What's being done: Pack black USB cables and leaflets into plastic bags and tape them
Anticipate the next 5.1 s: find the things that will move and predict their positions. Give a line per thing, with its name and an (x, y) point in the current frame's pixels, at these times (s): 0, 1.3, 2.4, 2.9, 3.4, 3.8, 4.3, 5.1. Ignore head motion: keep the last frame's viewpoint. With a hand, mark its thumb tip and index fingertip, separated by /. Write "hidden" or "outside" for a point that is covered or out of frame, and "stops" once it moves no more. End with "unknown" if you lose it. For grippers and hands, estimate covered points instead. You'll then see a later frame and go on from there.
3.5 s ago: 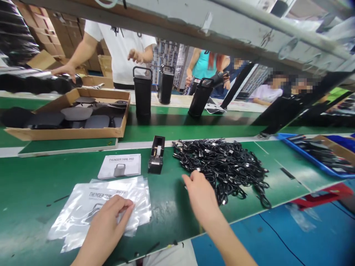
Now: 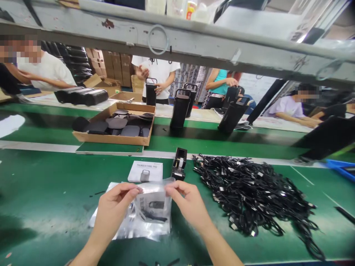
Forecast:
Thunder Trail Pro leaflet: (151, 204) (149, 200) (142, 198) hidden hidden hidden hidden hidden
clear plastic bag: (151, 208) (149, 207) (142, 204) hidden hidden hidden hidden hidden
black USB cable: (152, 217) (148, 214) (139, 216) hidden hidden hidden hidden hidden
Thunder Trail Pro leaflet: (146, 171) (146, 171) (146, 171) (146, 171) (146, 171) (145, 172) (151, 222) (184, 208)
left hand: (139, 189)/(137, 187) (145, 190)/(142, 200) (137, 193)/(137, 199) unknown
right hand: (166, 191)/(163, 192) (180, 167)/(180, 172) (144, 200)/(154, 218) (153, 209)/(153, 211) (143, 193)/(141, 177) (152, 176)/(151, 179) (168, 215)/(166, 202) (195, 212)/(192, 205)

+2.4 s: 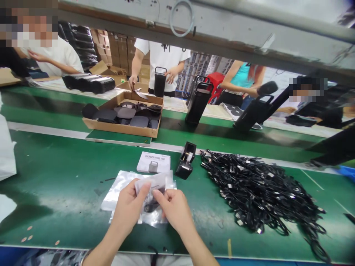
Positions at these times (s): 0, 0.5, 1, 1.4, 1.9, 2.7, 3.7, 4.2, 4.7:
Thunder Trail Pro leaflet: (154, 163) (154, 163) (154, 163) (153, 163) (160, 211) (192, 200) (185, 212) (176, 214) (135, 188)
clear plastic bag: hidden (139, 194) (139, 194) (139, 194) (139, 194) (144, 194) (141, 194) (144, 195) (147, 194)
right hand: (154, 190)/(163, 207) (162, 199)/(162, 201) (152, 183)/(150, 168) (160, 168)/(159, 170) (178, 206)/(175, 193) (204, 206)/(199, 198) (197, 216)/(193, 223) (193, 223)/(186, 227) (163, 198)/(161, 200)

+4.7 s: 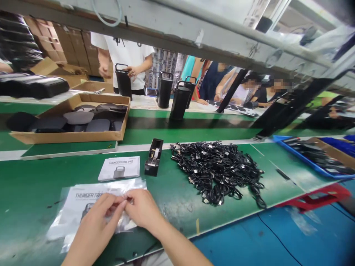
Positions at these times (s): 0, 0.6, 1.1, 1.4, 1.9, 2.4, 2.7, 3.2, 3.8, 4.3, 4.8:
Thunder Trail Pro leaflet: (93, 203) (100, 199) (95, 204) (94, 204) (89, 207) (64, 211) (67, 239) (107, 205) (108, 202) (112, 197) (112, 200)
clear plastic bag: (100, 207) (102, 205) (98, 208) (95, 210) (96, 209) (52, 220) outside (96, 214) (101, 211) (106, 205) (106, 208)
black USB cable: hidden (186, 168) (135, 205) (128, 209) (106, 210) (77, 214) outside (108, 211) (112, 212) (116, 212) (116, 215)
left hand: (126, 206)/(123, 206) (124, 205)/(124, 210) (119, 205)/(118, 211) (115, 206)/(116, 209) (119, 199)/(118, 200) (71, 178)/(85, 172) (72, 214)/(113, 183) (97, 190)/(110, 189) (79, 182)/(99, 173) (109, 189)/(110, 194) (107, 191)/(107, 199)
right hand: (128, 204)/(126, 206) (185, 162)/(187, 166) (144, 205)/(142, 211) (138, 207)/(138, 208) (122, 202)/(121, 219) (47, 192)/(75, 194) (65, 222)/(79, 223) (133, 184)/(135, 158) (137, 183)/(124, 187) (151, 163)/(152, 166) (149, 174)/(150, 182)

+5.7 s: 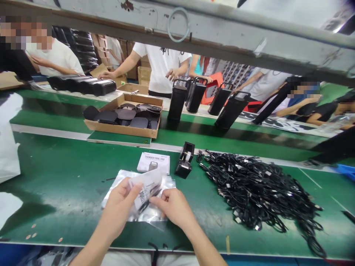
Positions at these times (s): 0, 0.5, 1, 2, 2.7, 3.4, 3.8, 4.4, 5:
Thunder Trail Pro leaflet: (154, 163) (154, 163) (154, 163) (144, 173) (191, 210) (183, 204) (183, 207) (176, 214) (143, 189)
clear plastic bag: hidden (141, 194) (141, 194) (141, 194) (142, 192) (145, 192) (145, 193) (145, 193) (153, 192)
right hand: (153, 198)/(161, 211) (159, 171)/(157, 163) (194, 158)/(193, 159) (155, 175)/(154, 179) (200, 205)/(204, 212) (194, 204)/(193, 210) (192, 207)/(192, 212) (188, 209)/(186, 215) (179, 189)/(176, 190)

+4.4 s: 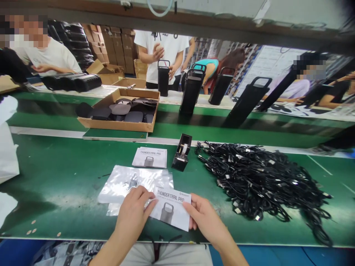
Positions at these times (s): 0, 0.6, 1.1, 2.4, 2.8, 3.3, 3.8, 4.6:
Thunder Trail Pro leaflet: (170, 208) (136, 184) (132, 184) (125, 202) (156, 197) (152, 190) (152, 190) (148, 187)
clear plastic bag: (135, 188) (142, 187) (141, 186) (83, 231) (142, 207) (145, 196) (149, 195) (141, 193)
black USB cable: hidden hidden (211, 165) (118, 225) (153, 211) (148, 203) (152, 206) (147, 205)
left hand: (155, 200)/(153, 198) (158, 195)/(156, 193) (155, 193)/(153, 196) (122, 182)/(149, 161) (145, 179)/(147, 186) (146, 178)/(149, 177) (151, 176)/(148, 183) (145, 174)/(144, 180)
right hand: (182, 202)/(181, 208) (174, 182)/(170, 183) (211, 169)/(210, 167) (127, 184)/(131, 189) (170, 188)/(172, 189) (167, 178)/(162, 179) (182, 165)/(179, 162) (177, 169)/(177, 177)

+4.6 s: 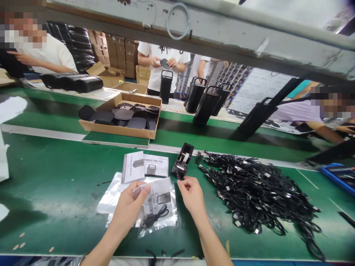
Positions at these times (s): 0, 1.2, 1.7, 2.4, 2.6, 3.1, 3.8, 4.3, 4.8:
black tape dispenser: (182, 161) (182, 161) (182, 162) (182, 162) (182, 162) (182, 162) (185, 162) (189, 163) (191, 162)
small clear tape roll: (186, 157) (186, 157) (188, 156) (188, 154) (187, 153) (187, 153) (185, 149) (187, 148) (184, 154)
right hand: (181, 179)/(181, 187) (181, 172)/(185, 168) (188, 155)/(187, 160) (186, 160)/(188, 146) (185, 159)/(186, 146) (187, 155)/(187, 142) (188, 154)/(188, 140) (190, 150)/(189, 141) (188, 161)/(190, 144)

